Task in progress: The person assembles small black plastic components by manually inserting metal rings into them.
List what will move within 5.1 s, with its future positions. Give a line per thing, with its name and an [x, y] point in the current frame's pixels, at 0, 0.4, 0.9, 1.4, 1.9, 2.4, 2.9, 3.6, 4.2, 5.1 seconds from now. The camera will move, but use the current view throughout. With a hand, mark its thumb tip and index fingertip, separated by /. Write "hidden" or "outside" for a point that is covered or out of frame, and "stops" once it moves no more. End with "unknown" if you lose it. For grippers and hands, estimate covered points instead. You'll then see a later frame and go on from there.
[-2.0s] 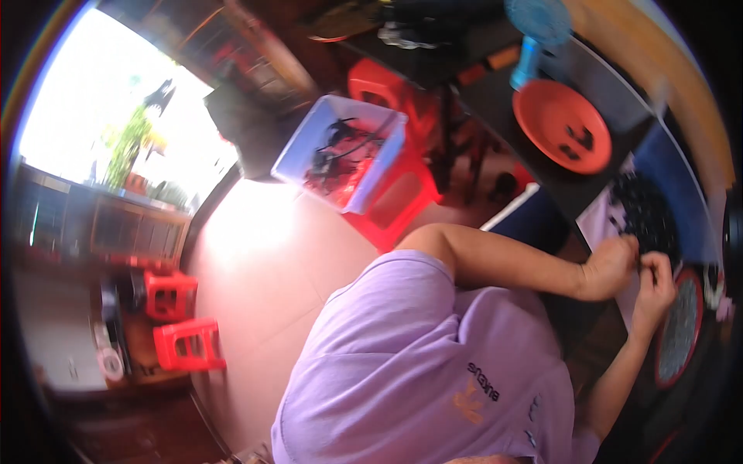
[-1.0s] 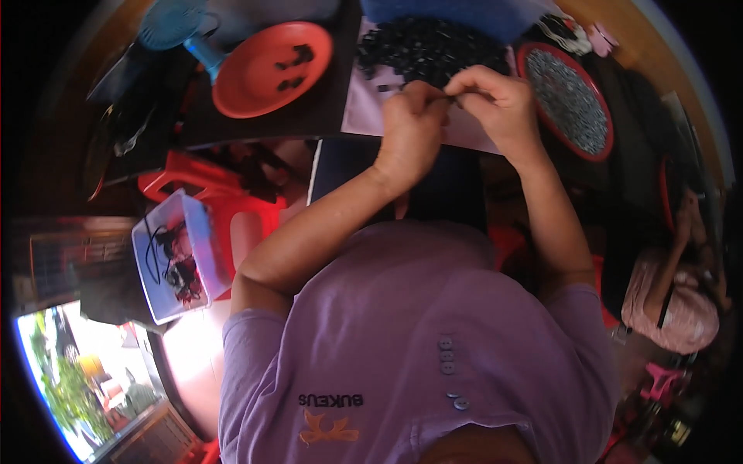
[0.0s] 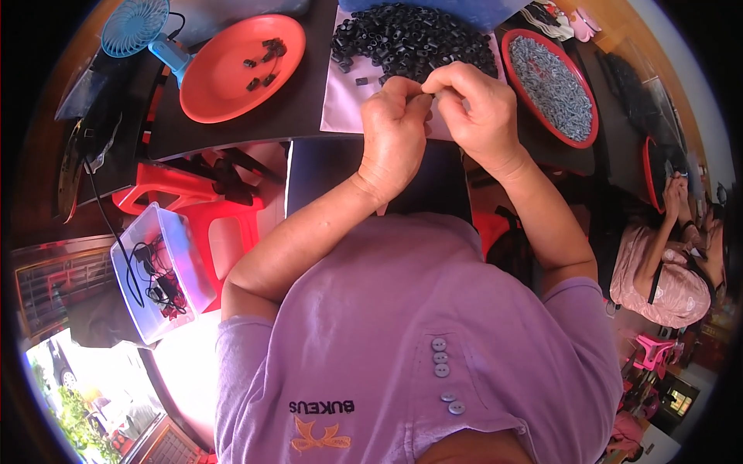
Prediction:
small coiled metal ring: hidden hidden hidden hidden hidden hidden hidden [520, 92] [511, 100] [484, 86]
left hand: [424, 98]/[426, 102] [427, 95]/[426, 103] [413, 94]/[420, 96] [403, 104]/[419, 102] [290, 51]/[293, 46] [277, 52]/[267, 50] [402, 108]/[389, 96] [423, 96]/[436, 90] [437, 95]/[445, 89] [434, 97]/[439, 91]
right hand: [445, 93]/[436, 89] [444, 94]/[432, 91] [421, 103]/[416, 88] [405, 112]/[407, 91] [422, 94]/[413, 86] [422, 86]/[413, 82] [437, 94]/[428, 90] [527, 96]/[531, 86] [516, 103]/[517, 95] [482, 103]/[482, 97]

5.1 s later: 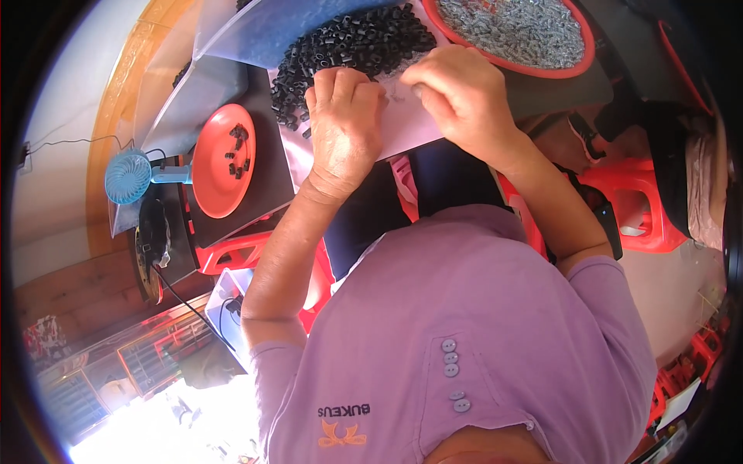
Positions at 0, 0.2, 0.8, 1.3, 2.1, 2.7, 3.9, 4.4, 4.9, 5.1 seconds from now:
small black plastic component: hidden hidden hidden hidden hidden [384, 106] [334, 173] [348, 183] [363, 145] [356, 129]
small coiled metal ring: [404, 73] [395, 75] [386, 80] [383, 81] [374, 90] [391, 88] hidden hidden hidden hidden
left hand: [381, 104]/[379, 98] [384, 93]/[384, 88] [384, 93]/[382, 88] [383, 92]/[387, 94] [362, 111]/[366, 100] [377, 118]/[372, 103] [327, 180]/[340, 174] [337, 186]/[352, 182] [353, 155]/[368, 148] [346, 136]/[360, 127]
right hand: [422, 86]/[411, 85] [412, 80]/[406, 71] [391, 79]/[382, 71] [395, 81]/[387, 71] [389, 89]/[380, 81] [399, 92]/[392, 81] [356, 149]/[349, 146] [360, 98]/[355, 98] [371, 90]/[360, 94] [372, 89]/[361, 92]

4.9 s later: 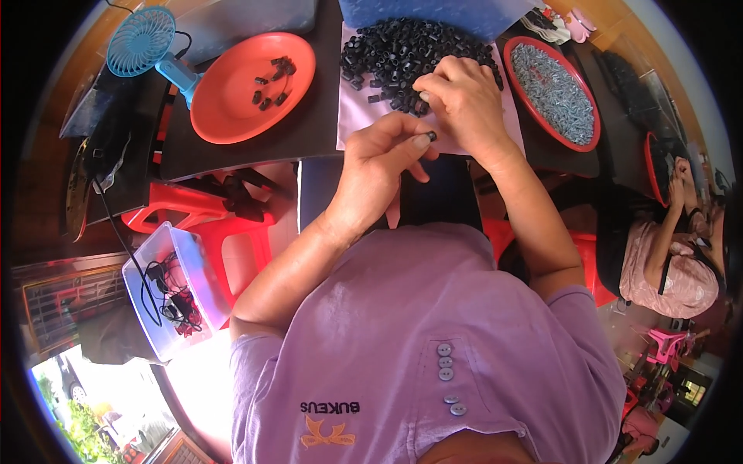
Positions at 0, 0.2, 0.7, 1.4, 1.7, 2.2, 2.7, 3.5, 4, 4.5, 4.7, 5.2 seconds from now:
small black plastic component: [432, 136] [422, 120] [385, 103] [382, 99] [375, 97] [385, 97] [406, 108] [441, 86] [441, 85] [437, 96] stops
left hand: [420, 139]/[431, 141] [413, 121]/[423, 120] [378, 103]/[391, 103] [374, 101]/[386, 103] [367, 98]/[379, 100] [377, 99]/[386, 99] [400, 112]/[405, 111] [432, 102]/[430, 100] [434, 102]/[433, 104] [433, 104]/[431, 104] [437, 106]/[433, 104] [444, 109]/[435, 105]
right hand: [434, 95]/[426, 94] [436, 95]/[428, 92] [428, 96]/[420, 91] [430, 98]/[424, 94] [430, 98]/[423, 92] [428, 101]/[421, 95] [418, 103]/[416, 99] [458, 76]/[447, 72] [455, 80]/[440, 74] [450, 90]/[439, 89] stops

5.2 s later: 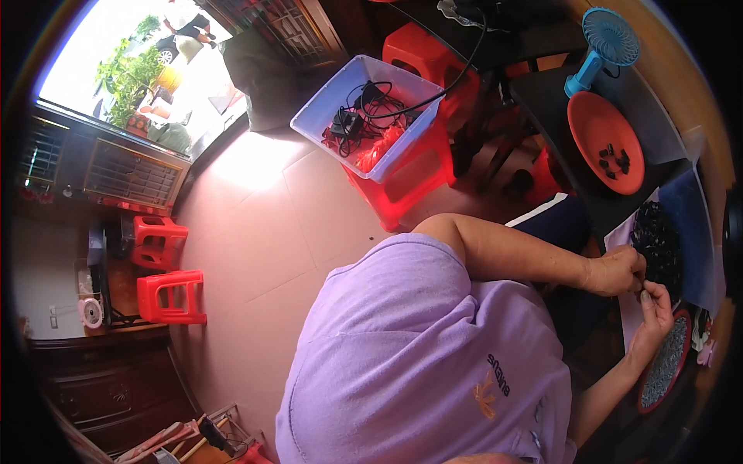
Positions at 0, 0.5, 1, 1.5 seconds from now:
left hand: [636, 293]/[634, 285] [637, 290]/[635, 284] [634, 291]/[636, 288] [626, 275]/[627, 275]

